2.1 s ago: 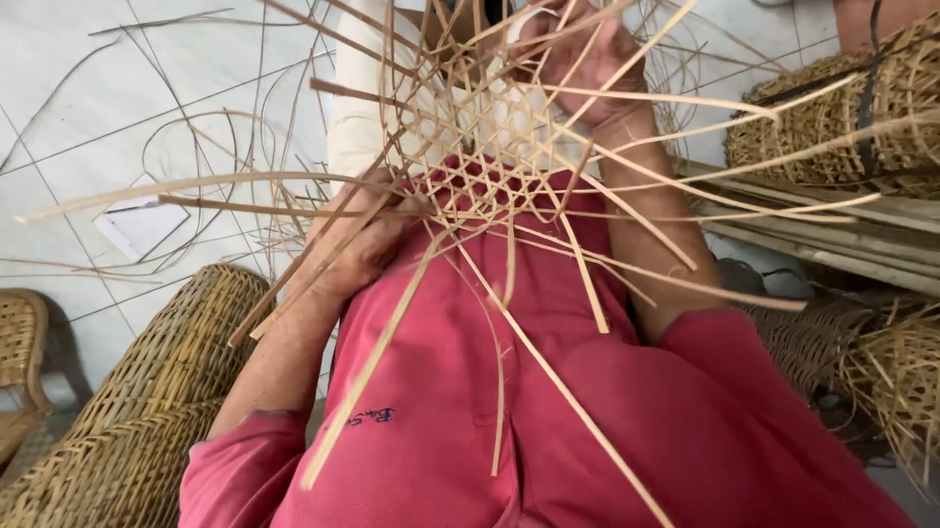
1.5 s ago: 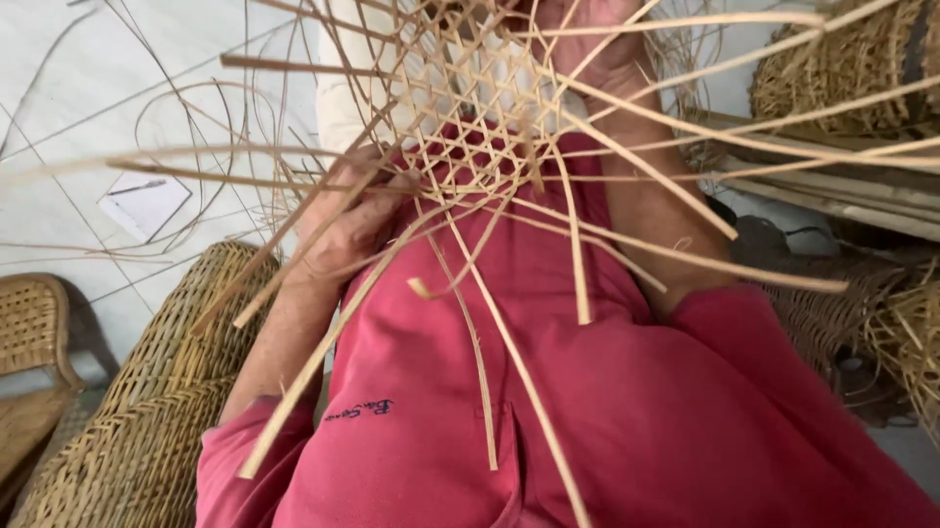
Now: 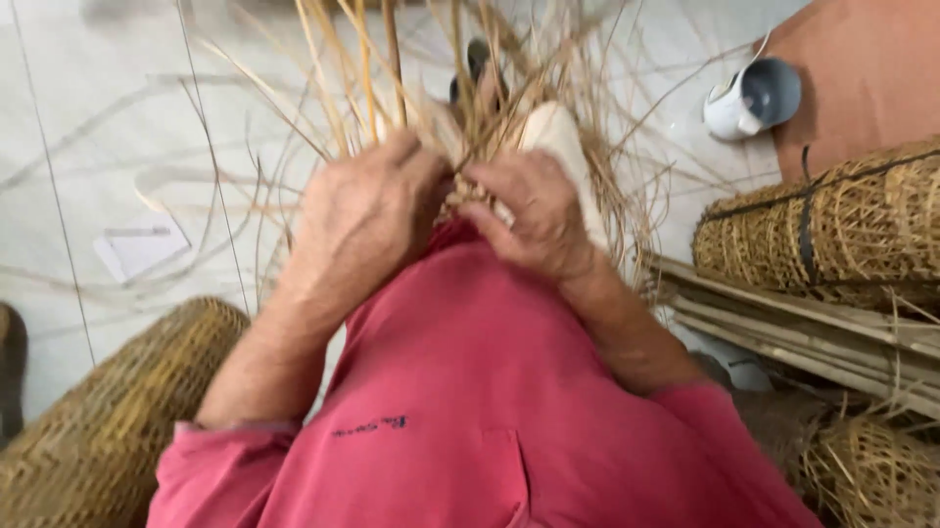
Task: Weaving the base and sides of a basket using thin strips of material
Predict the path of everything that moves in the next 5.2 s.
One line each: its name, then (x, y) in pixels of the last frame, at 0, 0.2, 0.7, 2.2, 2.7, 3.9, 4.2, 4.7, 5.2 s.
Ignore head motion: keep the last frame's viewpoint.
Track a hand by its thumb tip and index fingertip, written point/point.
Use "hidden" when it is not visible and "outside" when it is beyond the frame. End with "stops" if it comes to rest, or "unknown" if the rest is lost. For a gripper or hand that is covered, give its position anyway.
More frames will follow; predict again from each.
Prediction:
small partly woven basket: (463, 195) (461, 215) (451, 226) (460, 216) (459, 204) (445, 158) (463, 171) (454, 205) (457, 216)
left hand: (440, 178)/(441, 157) (451, 193)/(440, 191) (439, 205)/(438, 195) (455, 226)/(444, 192) (437, 209)/(418, 177) (411, 159)/(373, 127) (435, 170)/(401, 127) (435, 196)/(415, 166) (461, 222)/(445, 195)
right hand: (461, 204)/(464, 169) (464, 215)/(467, 186) (459, 224)/(457, 190) (465, 229)/(464, 189) (481, 211)/(489, 165) (525, 200)/(560, 141) (506, 215)/(548, 134) (530, 211)/(528, 166) (481, 193)/(448, 153)

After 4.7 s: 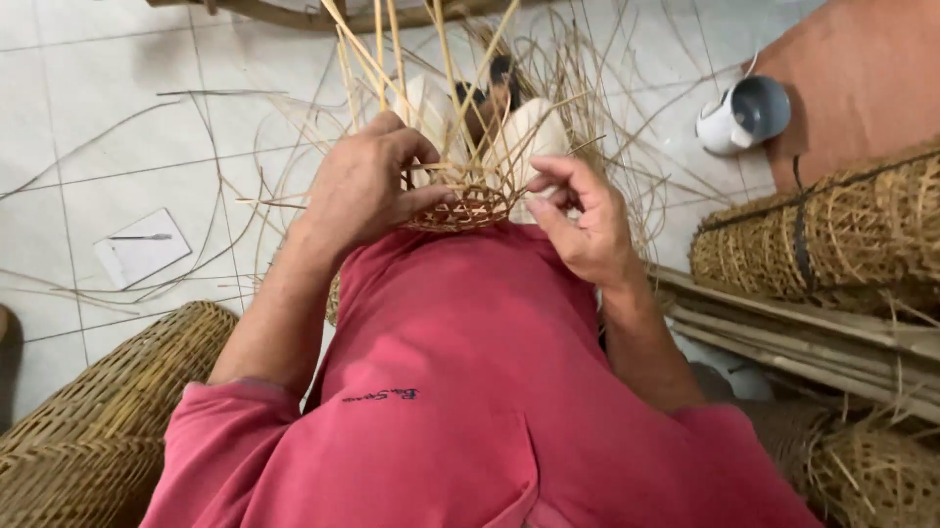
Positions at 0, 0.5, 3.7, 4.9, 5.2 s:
left hand: (442, 192)/(424, 163) (465, 220)/(451, 193) (195, 157)/(184, 118) (445, 158)/(441, 158) (438, 140)/(449, 149)
right hand: (531, 206)/(530, 164) (486, 190)/(456, 149) (492, 196)/(495, 198) (493, 200)/(488, 197) (494, 201)/(485, 199)

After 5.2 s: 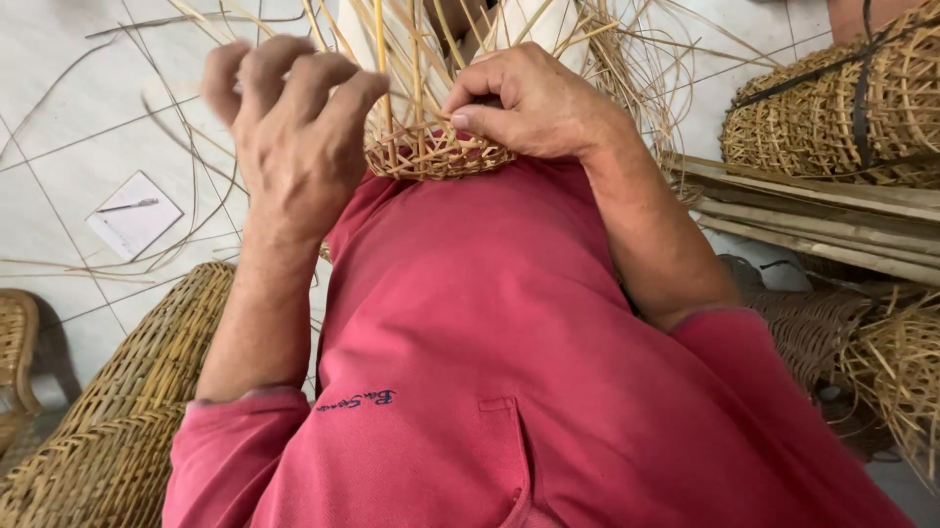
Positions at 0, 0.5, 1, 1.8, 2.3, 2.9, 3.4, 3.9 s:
small partly woven basket: (435, 148) (433, 154) (427, 157) (409, 164) (423, 165) (410, 165) (442, 161) (437, 164)
left hand: (363, 57)/(381, 67) (356, 100)/(373, 69) (423, 86)/(387, 77) (397, 111)/(372, 115) (385, 113)/(366, 101) (362, 293)/(406, 217) (422, 152)/(412, 136) (409, 101)/(411, 106)
right hand: (463, 126)/(452, 123) (456, 136)/(451, 137) (449, 134)/(451, 139) (443, 139)/(443, 141) (452, 141)/(453, 148) (455, 140)/(433, 142) (455, 135)/(451, 139) (447, 149)/(449, 145)

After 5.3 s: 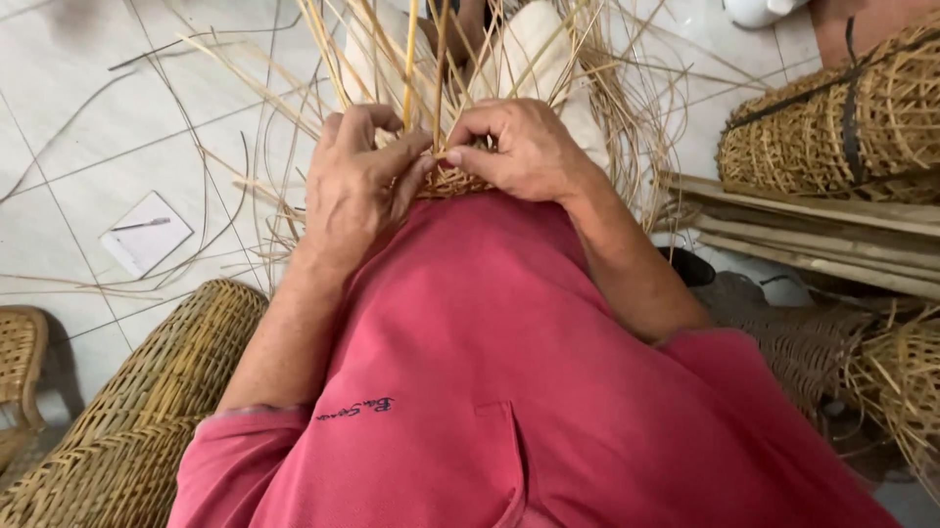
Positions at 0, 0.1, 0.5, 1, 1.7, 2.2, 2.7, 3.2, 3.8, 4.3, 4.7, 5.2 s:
small partly woven basket: (451, 175) (455, 173) (461, 175) (467, 162) (447, 173) (446, 176) (441, 176) (435, 175) (445, 173) stops
left hand: (429, 155)/(428, 142) (438, 155)/(432, 142) (442, 166)/(442, 151) (436, 149)/(436, 142) (426, 150)/(413, 146) (403, 133)/(419, 121) (414, 93)/(443, 101) (413, 131)/(360, 116) (353, 136)/(343, 146) (343, 239)/(315, 280) (410, 160)/(405, 136) (435, 140)/(429, 106)
right hand: (453, 159)/(458, 157) (454, 157)/(458, 157) (456, 162)/(466, 162) (533, 86)/(521, 78) (465, 159)/(458, 147) (472, 159)/(460, 149) (477, 157)/(477, 159) (478, 159)/(466, 164) (471, 156)/(460, 145) (477, 157)/(459, 156) (479, 160)/(456, 155) (470, 164)/(457, 163)

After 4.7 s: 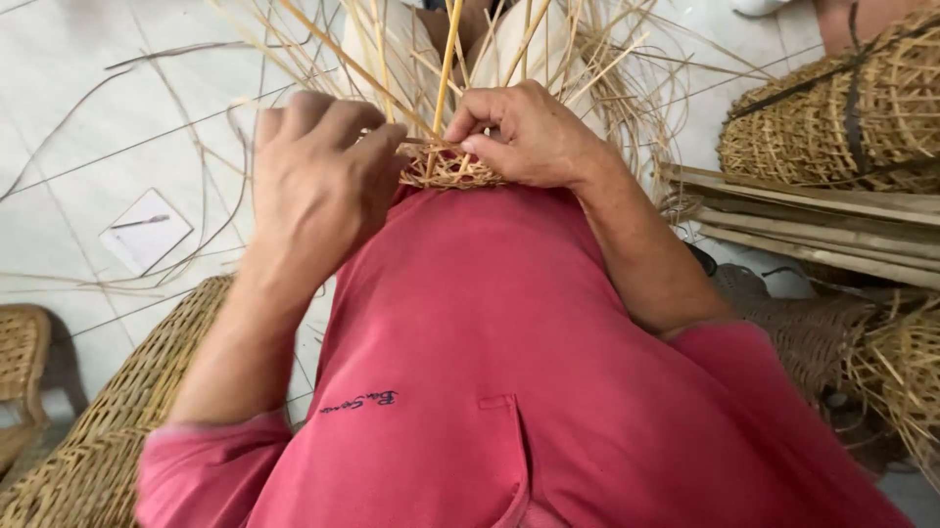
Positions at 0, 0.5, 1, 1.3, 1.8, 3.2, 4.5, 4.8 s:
small partly woven basket: (445, 163) (443, 164) (443, 171) (437, 174) (447, 167) (462, 160) (426, 74) (443, 72)
left hand: (408, 145)/(402, 120) (433, 125)/(426, 90) (447, 131)/(439, 79) (452, 134)/(410, 93) (427, 155)/(423, 143) (443, 144)/(448, 135) (425, 178)/(431, 155) (429, 181)/(438, 156)
right hand: (477, 146)/(454, 141) (468, 151)/(455, 150) (450, 156)/(450, 152) (449, 157)/(448, 154) (450, 143)/(451, 144) (462, 142)/(457, 124) (499, 134)/(515, 14) (498, 145)/(540, 22)

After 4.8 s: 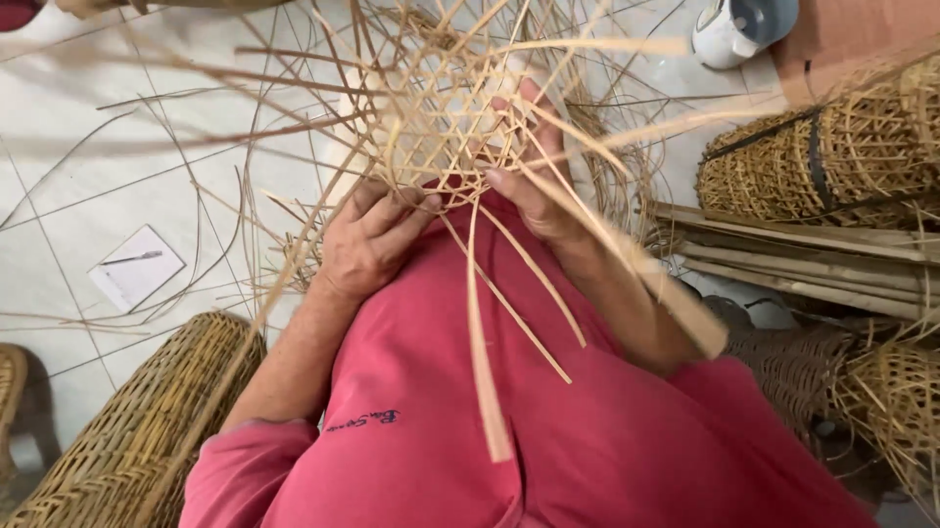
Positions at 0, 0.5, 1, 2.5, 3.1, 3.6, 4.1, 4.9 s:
small partly woven basket: (444, 125) (440, 117) (443, 154) (433, 196) (438, 197) (436, 199) (436, 200) (444, 201)
left hand: (430, 220)/(439, 198) (422, 217)/(440, 197) (429, 212)/(436, 186) (404, 182)/(392, 152) (411, 183)/(403, 179) (383, 178)/(377, 150) (391, 154)/(391, 127) (415, 196)/(412, 175)
right hand: (493, 187)/(528, 84) (501, 194)/(533, 86) (505, 172)/(508, 104) (457, 177)/(434, 156) (457, 180)/(441, 174) (451, 177)/(452, 182) stops

